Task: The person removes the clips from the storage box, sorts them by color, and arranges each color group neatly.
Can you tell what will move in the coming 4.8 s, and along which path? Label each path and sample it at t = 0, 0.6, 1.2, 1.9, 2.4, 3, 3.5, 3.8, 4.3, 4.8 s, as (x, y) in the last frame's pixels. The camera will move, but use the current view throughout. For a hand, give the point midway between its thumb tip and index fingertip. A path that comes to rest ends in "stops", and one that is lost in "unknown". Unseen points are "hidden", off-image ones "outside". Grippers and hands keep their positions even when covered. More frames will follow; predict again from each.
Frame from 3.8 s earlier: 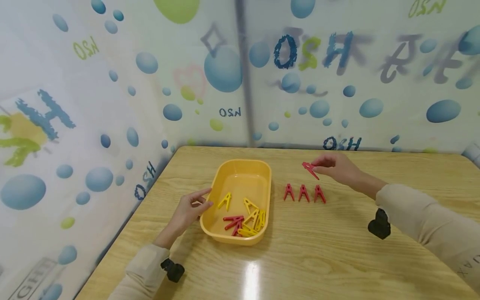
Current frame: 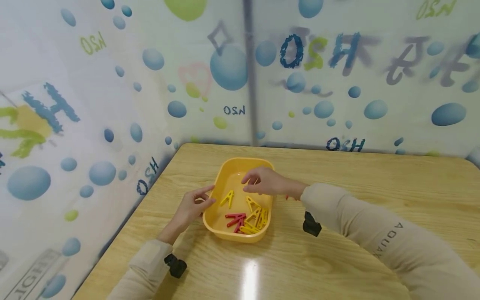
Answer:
red clothespin: (236, 218) (236, 218) (233, 219) (233, 214) (232, 208) (248, 187) (303, 175) (334, 177) (353, 187) (354, 194)
right hand: (240, 188) (225, 209) (224, 219) (225, 219) (227, 212) (243, 185) (297, 172) (331, 173) (350, 182) (354, 189)

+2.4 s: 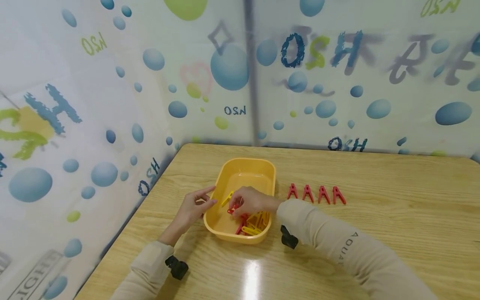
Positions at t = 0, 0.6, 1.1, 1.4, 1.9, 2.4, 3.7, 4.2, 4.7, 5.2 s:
red clothespin: (233, 209) (249, 188) (305, 176) (336, 178) (355, 187) (357, 195) (357, 195) (358, 195) (357, 194) (353, 195)
right hand: (228, 213) (243, 186) (299, 173) (333, 174) (353, 183) (356, 189) (357, 194) (357, 195) (355, 193) (352, 194)

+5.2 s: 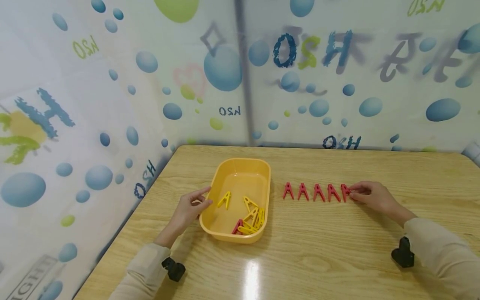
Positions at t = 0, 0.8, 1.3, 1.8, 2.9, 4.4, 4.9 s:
red clothespin: (238, 227) (238, 227) (238, 227) (238, 227) (238, 227) (229, 226) (227, 224)
right hand: (346, 192) (349, 183) (300, 179) (249, 191) (229, 222) (222, 224) (220, 223)

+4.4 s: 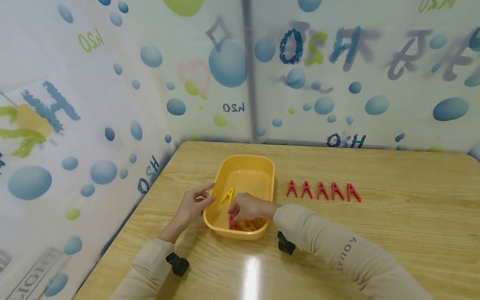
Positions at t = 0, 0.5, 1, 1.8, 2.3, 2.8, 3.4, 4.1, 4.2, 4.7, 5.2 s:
red clothespin: (233, 223) (231, 220) (234, 210) (297, 168) (353, 173) (371, 184) (369, 192) stops
right hand: (226, 220) (224, 219) (227, 206) (289, 163) (347, 165) (364, 177) (363, 185) (364, 187) (365, 187) (368, 194) (372, 193)

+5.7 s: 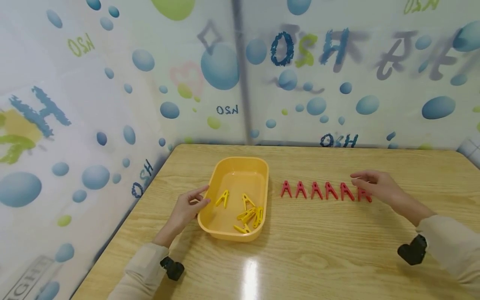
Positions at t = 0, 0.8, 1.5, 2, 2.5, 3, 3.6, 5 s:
yellow clothespin: (247, 200) (247, 200) (247, 200) (247, 200) (242, 202) (237, 202) (237, 205) (238, 196)
right hand: (348, 178) (267, 174) (235, 187) (234, 196) (232, 202) (229, 202) (231, 203) (231, 190)

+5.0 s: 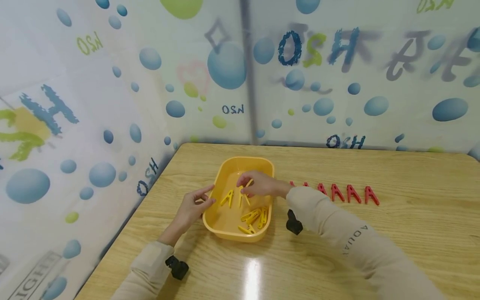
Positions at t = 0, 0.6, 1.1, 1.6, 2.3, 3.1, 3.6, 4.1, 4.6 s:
yellow clothespin: (244, 197) (276, 180) (297, 200) (292, 215) (290, 215) (290, 215) (290, 215) (290, 215) hidden
right hand: (236, 190) (269, 171) (290, 190) (286, 204) (285, 207) (286, 204) (272, 192) (233, 184) (223, 193)

